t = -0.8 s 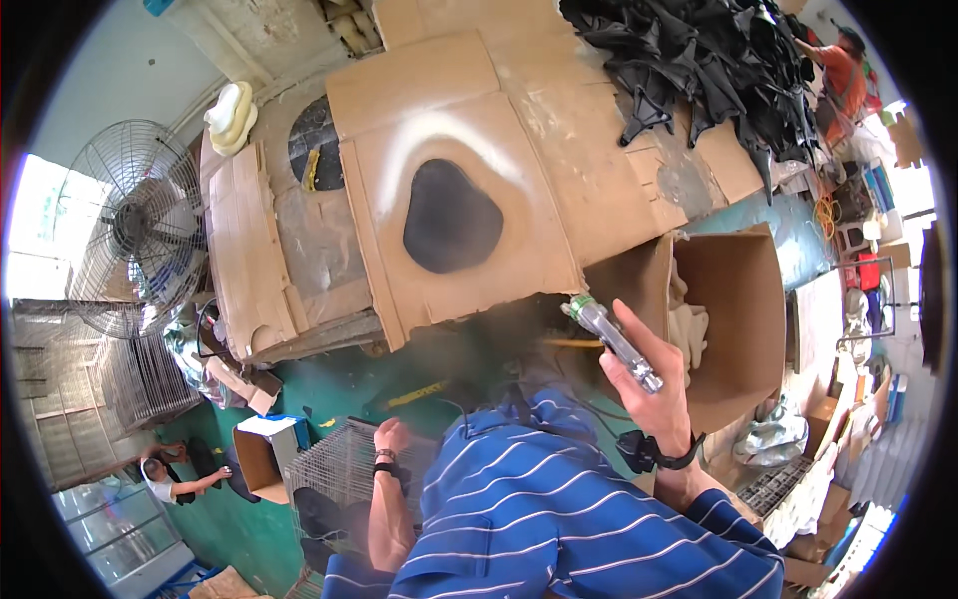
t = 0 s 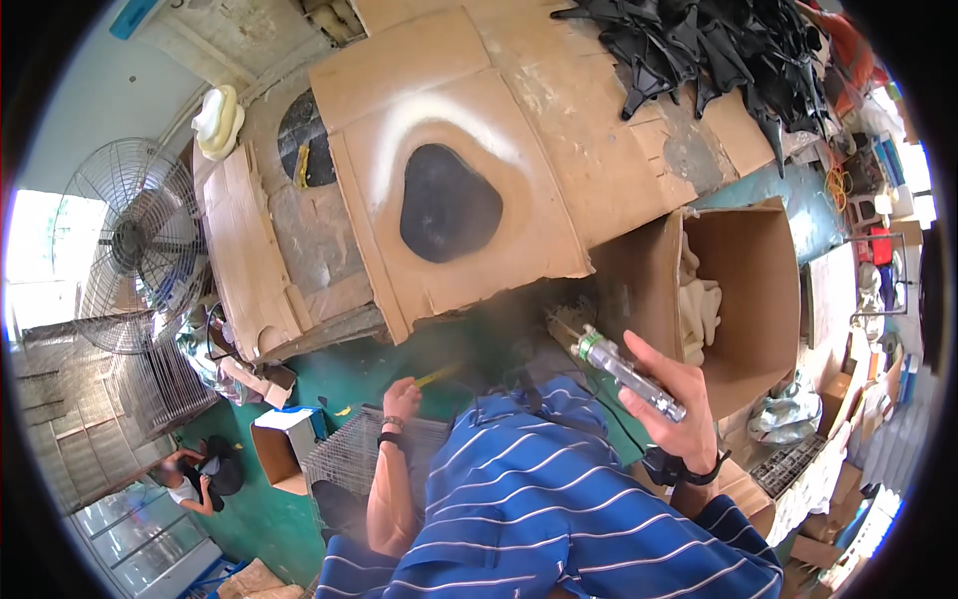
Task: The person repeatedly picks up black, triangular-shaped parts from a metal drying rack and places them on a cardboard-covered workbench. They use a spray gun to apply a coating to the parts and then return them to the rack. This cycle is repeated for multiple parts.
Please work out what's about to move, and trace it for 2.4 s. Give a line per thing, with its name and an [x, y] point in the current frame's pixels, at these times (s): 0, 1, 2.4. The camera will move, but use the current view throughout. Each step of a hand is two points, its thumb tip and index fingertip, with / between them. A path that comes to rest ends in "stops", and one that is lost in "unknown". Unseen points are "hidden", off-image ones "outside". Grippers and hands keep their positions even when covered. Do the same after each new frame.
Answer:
metal spray gun with green collar: [623, 371] [658, 309] [485, 247]
black rounded triangular part: [448, 205] [448, 205] [339, 263]
left hand: [413, 385]/[413, 379] [420, 254]/[410, 246] [331, 322]/[326, 302]
right hand: [631, 394]/[637, 331] [662, 337]/[665, 272] [503, 258]/[491, 221]

